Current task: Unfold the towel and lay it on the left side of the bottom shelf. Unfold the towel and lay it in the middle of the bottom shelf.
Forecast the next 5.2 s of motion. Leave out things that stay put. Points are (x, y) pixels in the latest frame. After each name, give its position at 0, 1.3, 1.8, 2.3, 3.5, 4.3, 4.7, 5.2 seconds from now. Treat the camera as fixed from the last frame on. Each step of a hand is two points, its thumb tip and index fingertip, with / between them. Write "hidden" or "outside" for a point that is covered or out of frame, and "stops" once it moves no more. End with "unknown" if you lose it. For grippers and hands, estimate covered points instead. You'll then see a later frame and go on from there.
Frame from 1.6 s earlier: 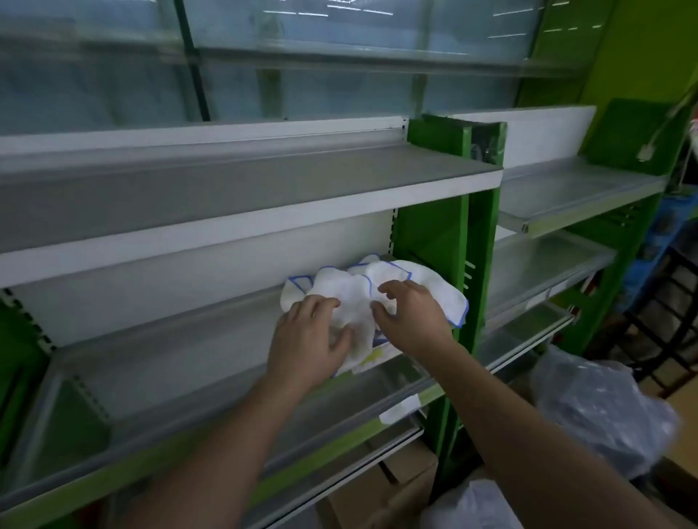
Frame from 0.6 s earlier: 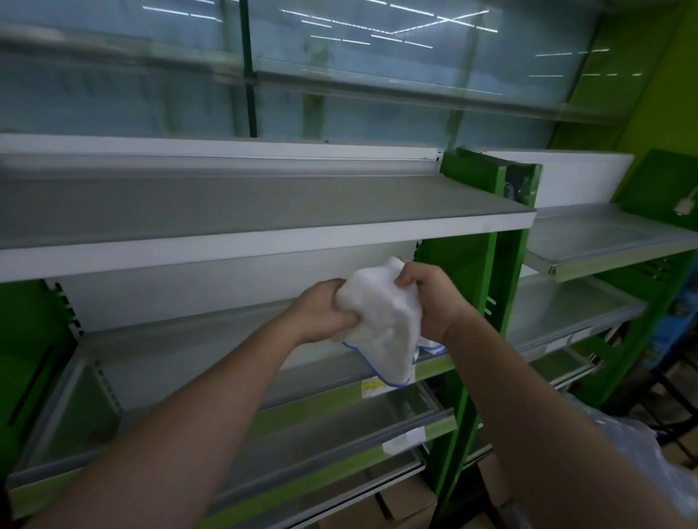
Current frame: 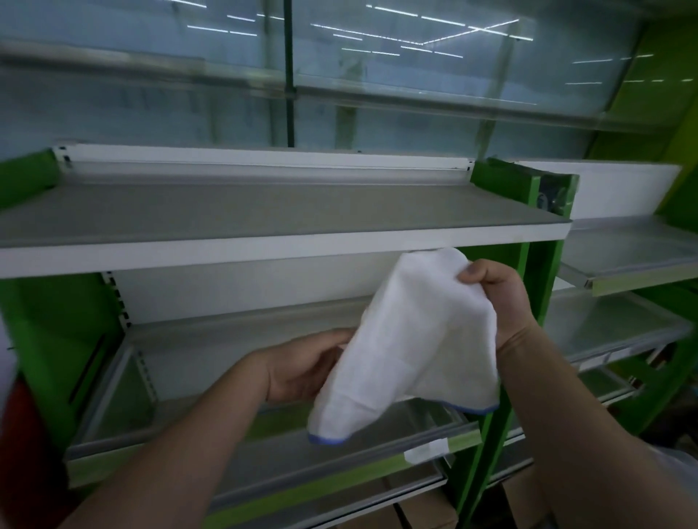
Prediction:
white towel with blue trim: (414, 338) (300, 377) (226, 423) (228, 365) (203, 357) (207, 359) (238, 362) (238, 362)
white towel with blue trim: hidden hidden (420, 321) (420, 321) (420, 321) (420, 321) (420, 321) (405, 320)
left hand: (364, 342)/(379, 360) (233, 288)/(241, 302) (280, 297)/(283, 306) (147, 394)/(159, 394) (150, 296)/(152, 308) (154, 329)/(150, 317) (260, 324)/(259, 321) (386, 353)/(382, 340)
right hand: (461, 282)/(423, 266) (328, 298)/(334, 311) (256, 373)/(250, 356) (298, 277)/(291, 292) (278, 283)/(284, 294) (293, 306)/(302, 299) (318, 312)/(320, 306) (417, 340)/(415, 338)

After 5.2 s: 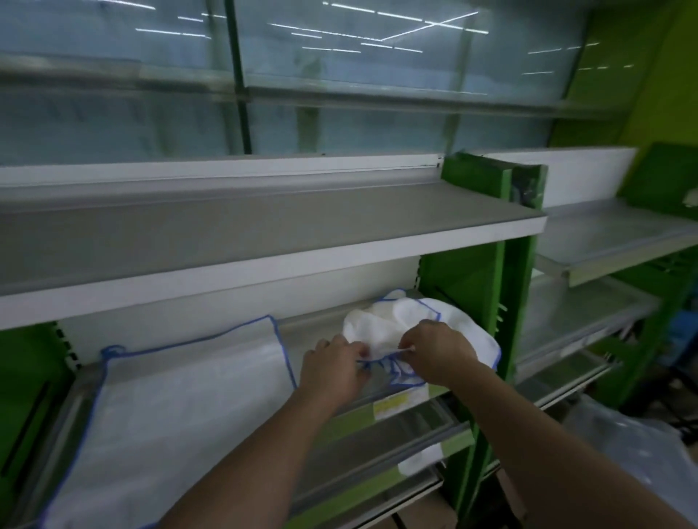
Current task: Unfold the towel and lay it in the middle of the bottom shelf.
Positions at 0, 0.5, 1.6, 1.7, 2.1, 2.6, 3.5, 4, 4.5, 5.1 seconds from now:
white towel with blue trim: (387, 327) (395, 312) (375, 318) (371, 330) (305, 349) (165, 490) (151, 462) (161, 418) (183, 404) (190, 414)
left hand: (370, 368)/(365, 353) (346, 264)/(356, 274) (277, 268)/(274, 259) (285, 288)/(284, 292) (161, 333)/(174, 333) outside outside/(4, 397) (33, 347)/(66, 353) (66, 335)/(95, 329) (93, 348)/(95, 351)
right hand: (401, 350)/(399, 347) (409, 257)/(404, 264) (396, 293)/(380, 298) (404, 297)/(387, 306) (377, 308)/(366, 307) (344, 339)/(319, 326) (325, 288)/(318, 311) (279, 295)/(269, 300) (273, 306)/(268, 307) (263, 313)/(266, 320)

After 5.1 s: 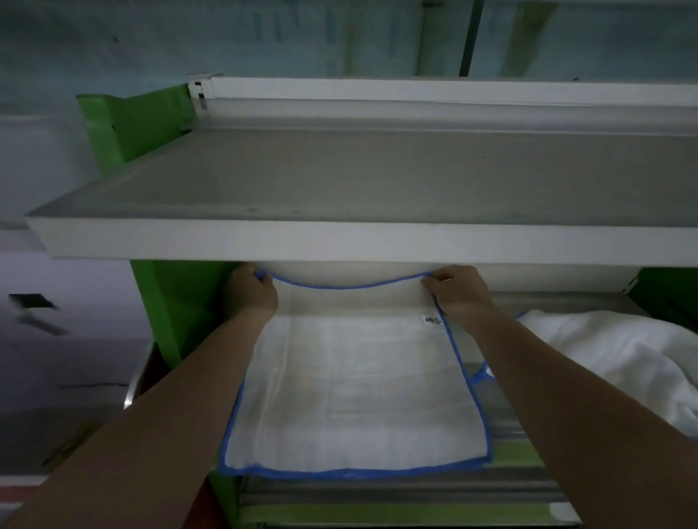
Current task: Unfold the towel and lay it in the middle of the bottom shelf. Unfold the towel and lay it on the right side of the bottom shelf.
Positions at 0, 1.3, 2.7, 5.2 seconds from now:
white towel with blue trim: (354, 376) (343, 393) (343, 393) hidden
white towel with blue trim: (622, 360) (622, 360) outside (365, 381)
left hand: (267, 276)/(267, 279) (518, 386)/(507, 360) (603, 267)/(606, 285) (258, 253)/(275, 259)
right hand: (425, 280)/(427, 289) (561, 405)/(563, 375) outside (453, 270)/(436, 279)

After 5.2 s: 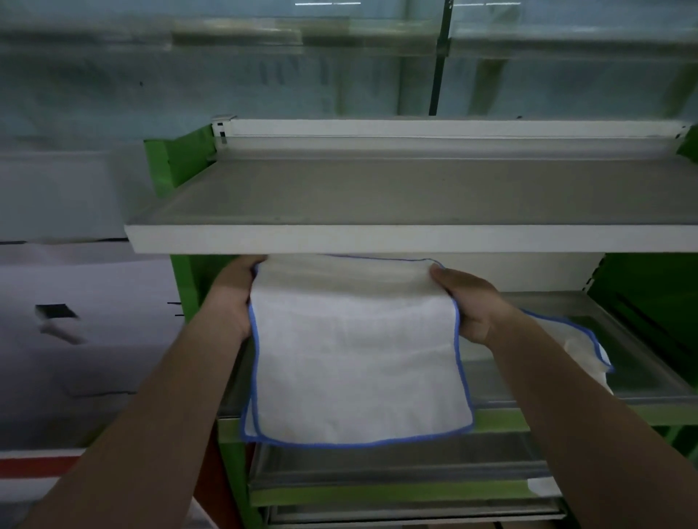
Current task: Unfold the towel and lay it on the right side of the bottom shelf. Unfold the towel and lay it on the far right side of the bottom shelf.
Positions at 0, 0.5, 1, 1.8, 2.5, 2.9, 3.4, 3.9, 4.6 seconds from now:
white towel with blue trim: (358, 349) (355, 358) (354, 361) (386, 386) (386, 386) (386, 386) (386, 386) hidden hidden
white towel with blue trim: (576, 349) (576, 349) (576, 349) (576, 349) (607, 349) (646, 367) (577, 373) (423, 394) (366, 355)
left hand: (267, 259)/(282, 263) (276, 277)/(279, 287) (286, 289)/(279, 282) (440, 328)/(428, 309) (567, 319)/(551, 315) (526, 283)/(516, 297) (395, 288)/(412, 285) (284, 275)/(324, 273) (262, 262)/(291, 260)
right hand: (430, 270)/(417, 279) (408, 282)/(415, 299) (409, 283)/(420, 285) (520, 320)/(538, 300) (657, 285)/(644, 300) outside outside/(694, 269) (570, 264)/(523, 269) (454, 258)/(426, 262)

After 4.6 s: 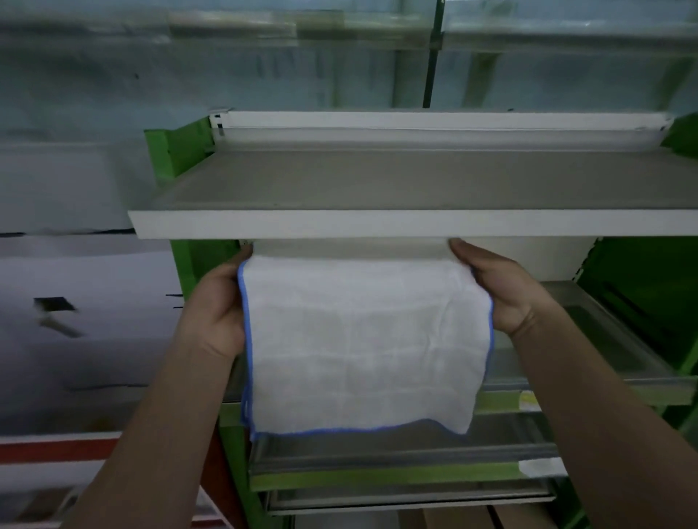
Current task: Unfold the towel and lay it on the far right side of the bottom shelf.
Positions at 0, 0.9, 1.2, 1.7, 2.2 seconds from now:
white towel with blue trim: (362, 338) (352, 349) stops
left hand: (261, 250)/(289, 247) (281, 272)/(282, 269) (272, 274)/(272, 278) (354, 316)/(329, 286) (340, 325)/(313, 287)
right hand: (447, 245)/(420, 250) (398, 266)/(398, 277) (396, 271)/(405, 284) (369, 302)/(371, 286) (376, 313)/(384, 294)

